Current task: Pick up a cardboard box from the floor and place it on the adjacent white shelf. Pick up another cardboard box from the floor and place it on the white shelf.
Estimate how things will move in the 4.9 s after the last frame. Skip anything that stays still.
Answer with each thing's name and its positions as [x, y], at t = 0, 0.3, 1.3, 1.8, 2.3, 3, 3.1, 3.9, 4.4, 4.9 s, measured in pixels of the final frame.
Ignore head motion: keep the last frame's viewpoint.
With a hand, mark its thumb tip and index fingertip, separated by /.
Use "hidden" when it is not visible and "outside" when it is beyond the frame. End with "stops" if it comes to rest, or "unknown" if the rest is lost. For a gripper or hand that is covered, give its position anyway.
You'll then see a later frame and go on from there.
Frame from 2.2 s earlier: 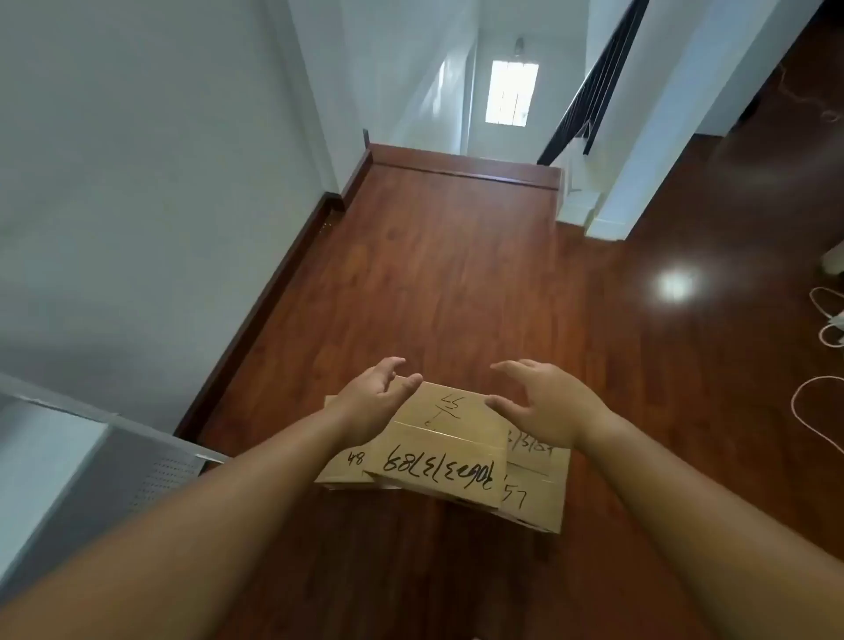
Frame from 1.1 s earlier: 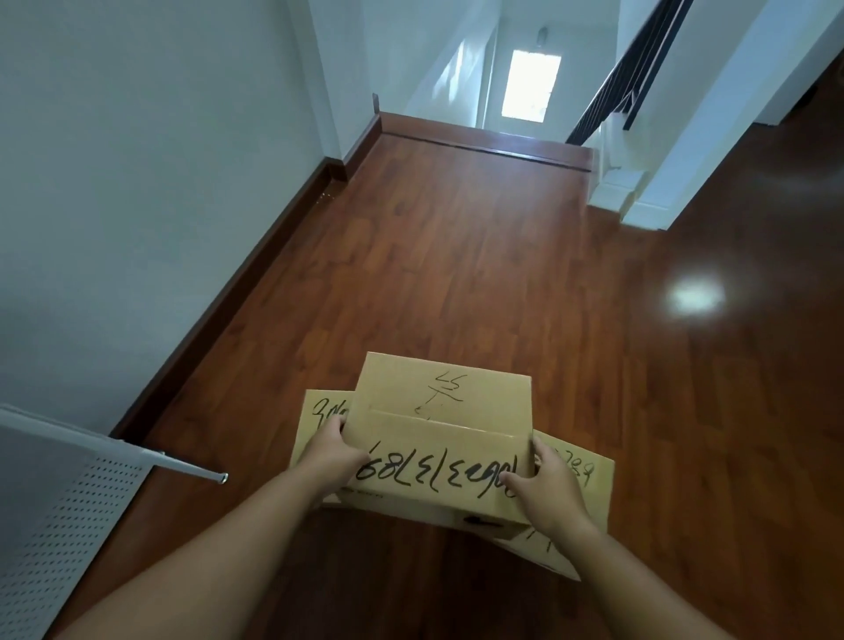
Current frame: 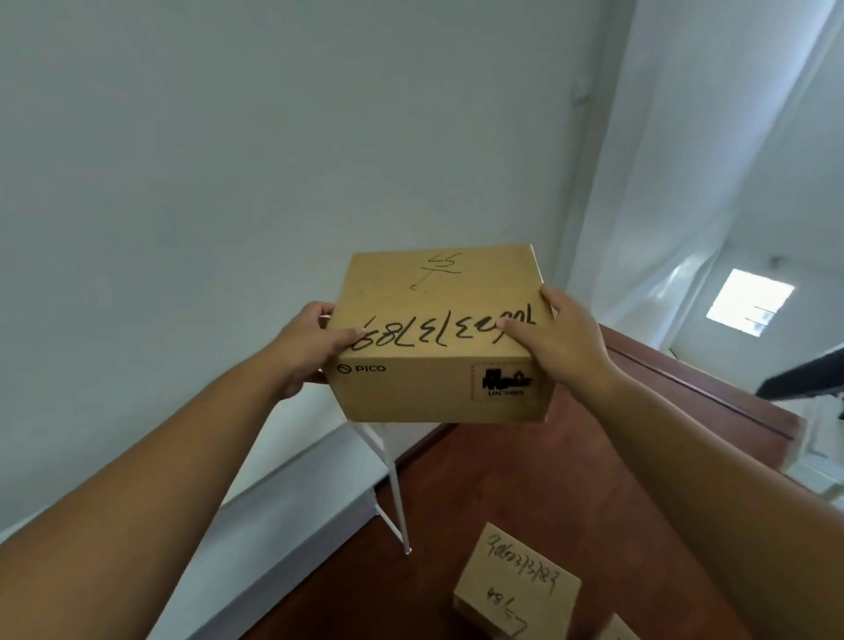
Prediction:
cardboard box marked 1/57: [442, 335] [289, 301] [214, 393] [201, 384] [200, 363] [197, 361] [190, 359] [247, 417] stops
left hand: [363, 328]/[347, 315] [217, 304]/[200, 294] [168, 427]/[137, 418] [202, 443]/[176, 391] [215, 410]/[186, 369] [222, 397]/[197, 367] [226, 385]/[205, 357] [522, 425]/[518, 397] [650, 603]/[635, 572] outside/[594, 635]
right hand: [499, 318]/[524, 301] [367, 272]/[393, 244] [288, 367]/[315, 328] [281, 393]/[292, 354] [284, 363]/[290, 333] [303, 378]/[294, 327] [300, 375]/[297, 326] [570, 435]/[578, 419] outside/[715, 635] outside

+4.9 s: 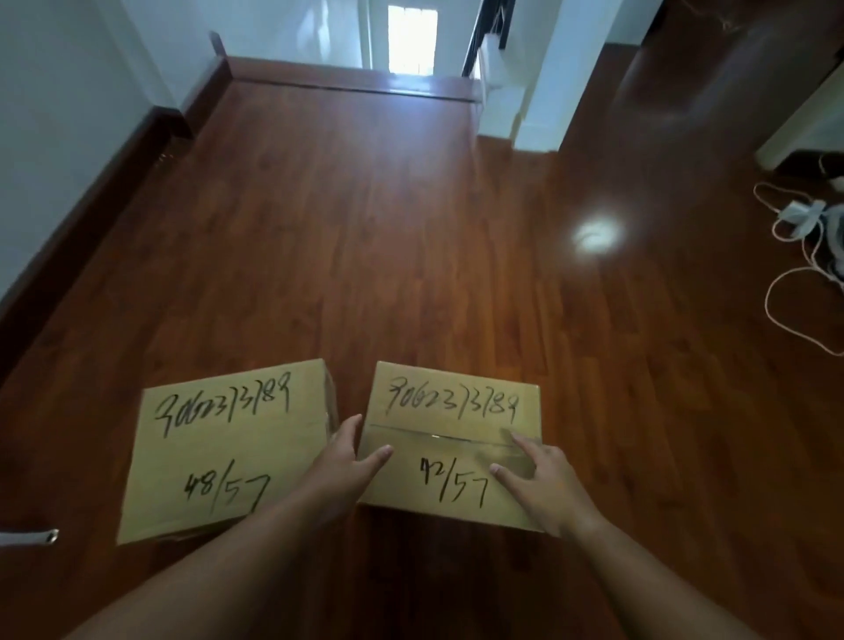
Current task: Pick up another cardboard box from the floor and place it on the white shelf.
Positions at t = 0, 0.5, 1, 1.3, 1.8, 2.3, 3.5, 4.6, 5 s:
cardboard box marked 42/57: [451, 445] [476, 411] [481, 115] hidden hidden hidden hidden hidden hidden
left hand: [393, 443]/[357, 410] [394, 450]/[382, 411] [232, 187]/[233, 104] unknown
right hand: [491, 462]/[514, 427] [531, 458]/[561, 409] [613, 200]/[674, 121] unknown

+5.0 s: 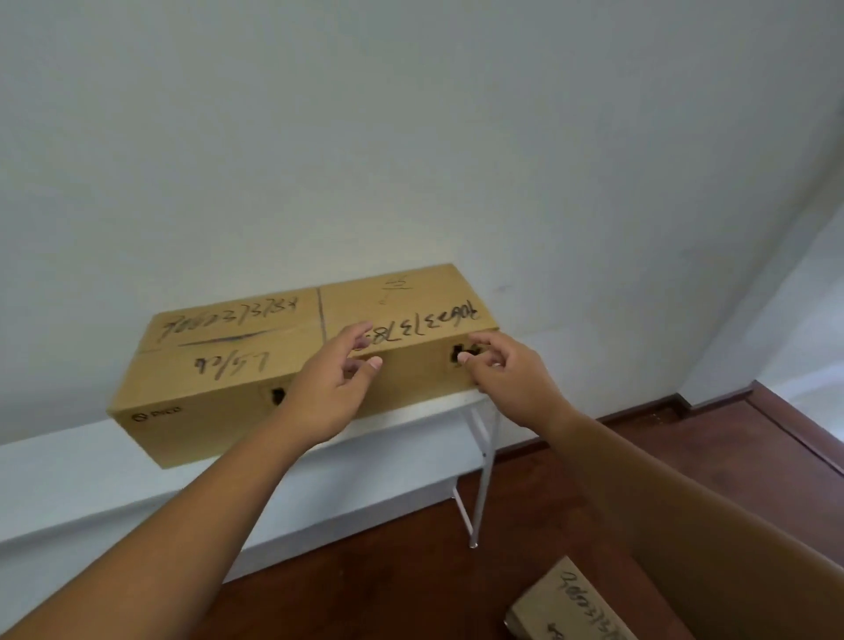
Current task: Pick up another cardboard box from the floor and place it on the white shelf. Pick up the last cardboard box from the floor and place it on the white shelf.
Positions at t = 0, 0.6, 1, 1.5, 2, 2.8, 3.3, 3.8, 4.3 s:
cardboard box marked 48/57: [567, 610] [567, 610] [567, 610] outside [604, 612] [751, 452] [562, 318] [64, 325] outside
left hand: [375, 357]/[376, 319] [593, 459]/[588, 440] [619, 534]/[606, 516] [565, 584]/[552, 582] [559, 562]/[550, 555] [637, 389]/[621, 388] [418, 266]/[420, 270] outside outside
right hand: [462, 354]/[466, 338] [683, 494]/[680, 480] [690, 588]/[694, 577] outside outside/[672, 631] outside [690, 258]/[686, 225] [149, 233]/[197, 200] outside

